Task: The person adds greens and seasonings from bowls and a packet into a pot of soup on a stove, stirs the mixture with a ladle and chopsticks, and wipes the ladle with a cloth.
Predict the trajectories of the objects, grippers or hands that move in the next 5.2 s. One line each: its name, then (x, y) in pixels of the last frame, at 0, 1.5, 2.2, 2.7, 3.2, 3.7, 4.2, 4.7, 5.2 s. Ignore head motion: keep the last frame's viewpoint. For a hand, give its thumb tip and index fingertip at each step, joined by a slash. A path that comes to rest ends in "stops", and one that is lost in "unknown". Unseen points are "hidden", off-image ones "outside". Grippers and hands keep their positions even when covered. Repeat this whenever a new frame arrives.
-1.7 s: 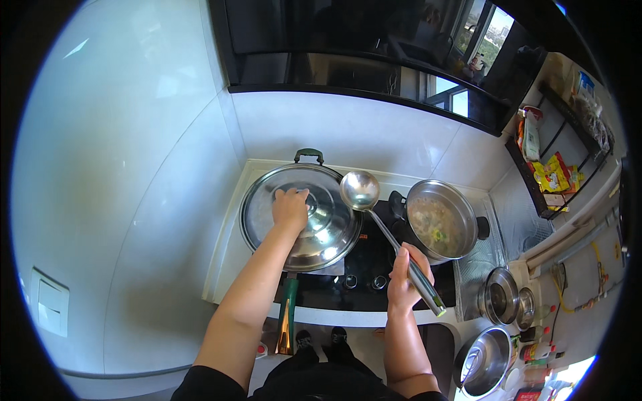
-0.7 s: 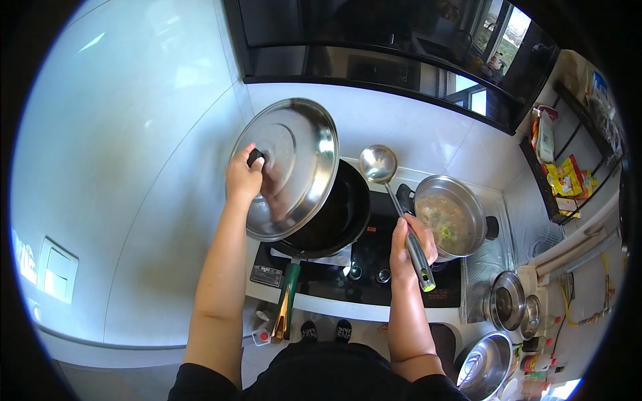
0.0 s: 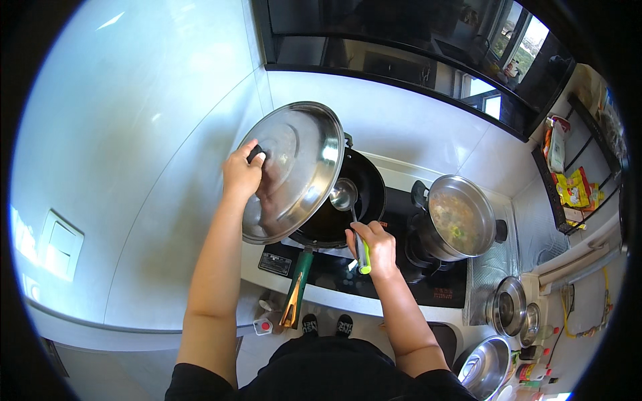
steel wok lid with black knob: (288, 172) hidden (297, 179) (302, 183) (302, 186) (305, 196) (329, 193) (324, 195) (323, 193)
steel ladle with green handle: (354, 218) (371, 214) (377, 222) (399, 224) (417, 235) (429, 226) (467, 202) (498, 239) (484, 226)
right hand: (352, 230)/(357, 225) (372, 224)/(378, 219) (386, 222)/(387, 225) (409, 222)/(410, 226) (431, 233)/(431, 239) (451, 226)/(450, 230) (490, 200)/(487, 206) (510, 240)/(508, 243) (489, 231)/(492, 229)

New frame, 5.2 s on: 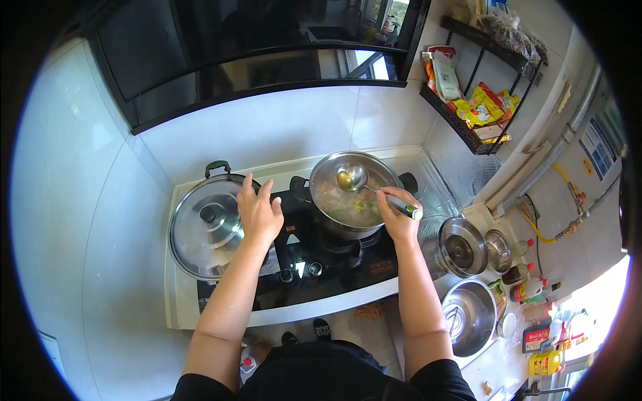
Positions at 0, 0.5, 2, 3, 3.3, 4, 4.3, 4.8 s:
steel ladle with green handle: (375, 191) (378, 209) (369, 198) (386, 190) (374, 197) (376, 221) (380, 226) (393, 210)
left hand: (275, 201)/(269, 183) (280, 206)/(276, 190) (299, 216)/(295, 200) (309, 206)/(307, 198) (311, 208)/(308, 199) (307, 205)/(302, 195) (296, 192)/(289, 184) (296, 191)/(289, 181)
right hand: (382, 194)/(387, 191) (382, 215)/(387, 209) (372, 204)/(374, 195) (392, 192)/(393, 186) (377, 213)/(373, 202) (384, 234)/(373, 230) (395, 228)/(386, 221) (424, 231)/(416, 214)

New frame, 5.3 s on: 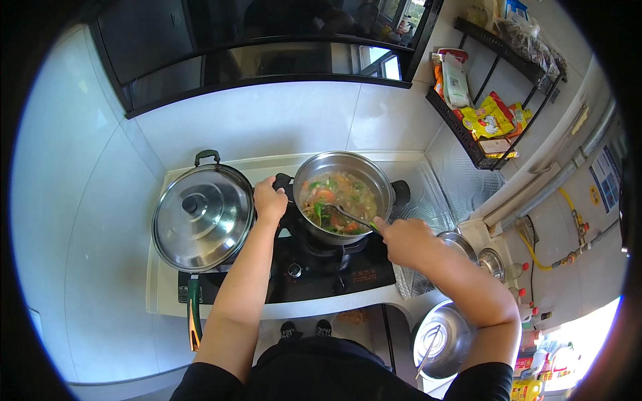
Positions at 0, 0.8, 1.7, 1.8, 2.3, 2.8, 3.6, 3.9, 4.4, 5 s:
steel ladle with green handle: (358, 220) (373, 223) (372, 210) (379, 217) (354, 213) (376, 210) (351, 206) (368, 212) (352, 217) (379, 218)
right hand: (395, 244)/(385, 221) (400, 240)/(397, 234) (388, 236)/(388, 222) (399, 235)/(397, 228) (378, 227)/(379, 220) (391, 234)/(393, 222) (371, 234)/(370, 214) (384, 234)/(385, 223) (386, 232)/(382, 224) (400, 238)/(403, 235)

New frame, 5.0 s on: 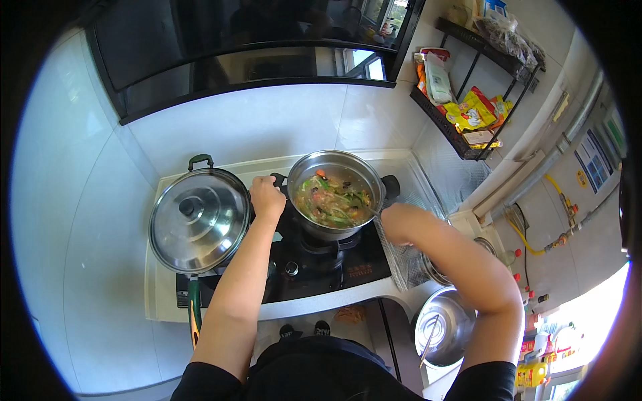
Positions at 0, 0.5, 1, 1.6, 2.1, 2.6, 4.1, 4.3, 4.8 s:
steel ladle with green handle: (372, 211) (365, 201) (367, 199) (356, 190) (375, 202) (363, 185) (343, 206) (340, 204) (365, 216)
right hand: (394, 229)/(396, 226) (376, 195)/(375, 186) (380, 189)/(381, 192) (369, 206)/(366, 199) (382, 189)/(386, 197) (377, 180)/(377, 178) (355, 214)/(349, 205) (357, 238)/(343, 223) (377, 225)/(371, 217)

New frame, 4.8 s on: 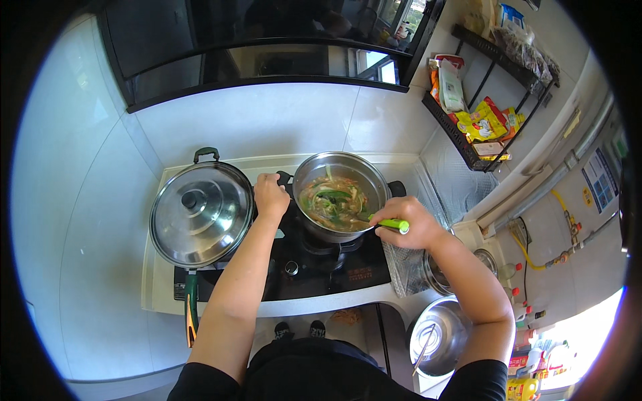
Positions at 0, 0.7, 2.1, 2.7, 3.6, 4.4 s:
steel ladle with green handle: (369, 222) (349, 211) (375, 213) (393, 189) (381, 212) (378, 180)
right hand: (381, 231)/(375, 223) (357, 244)/(348, 229) (390, 203)/(387, 208) (419, 185)/(416, 186) (388, 205)/(389, 206) (405, 193)/(404, 186)

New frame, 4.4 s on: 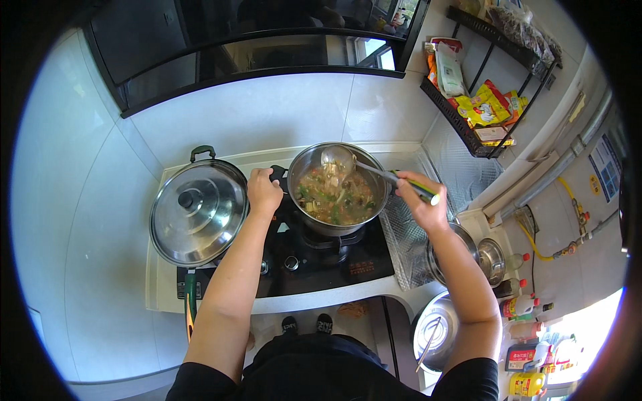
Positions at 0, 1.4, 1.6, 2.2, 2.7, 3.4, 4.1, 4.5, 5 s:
steel ladle with green handle: (373, 170) (367, 176) (363, 188) (368, 206) (354, 189) (369, 216) (335, 207) (351, 221) (346, 227)
left hand: (274, 181)/(270, 171) (274, 181)/(270, 171) (274, 181)/(271, 171) (275, 180)/(272, 171) (276, 181)/(273, 170) (276, 181)/(272, 170) (275, 181)/(273, 170) (274, 180)/(271, 170) (326, 184)/(323, 170)
right hand: (402, 183)/(401, 175) (386, 185)/(387, 177) (372, 206)/(370, 196) (384, 191)/(381, 195) (371, 200)/(368, 193) (375, 234)/(372, 225) (348, 241)/(346, 231) (363, 261)/(357, 245) (356, 252)/(348, 220)

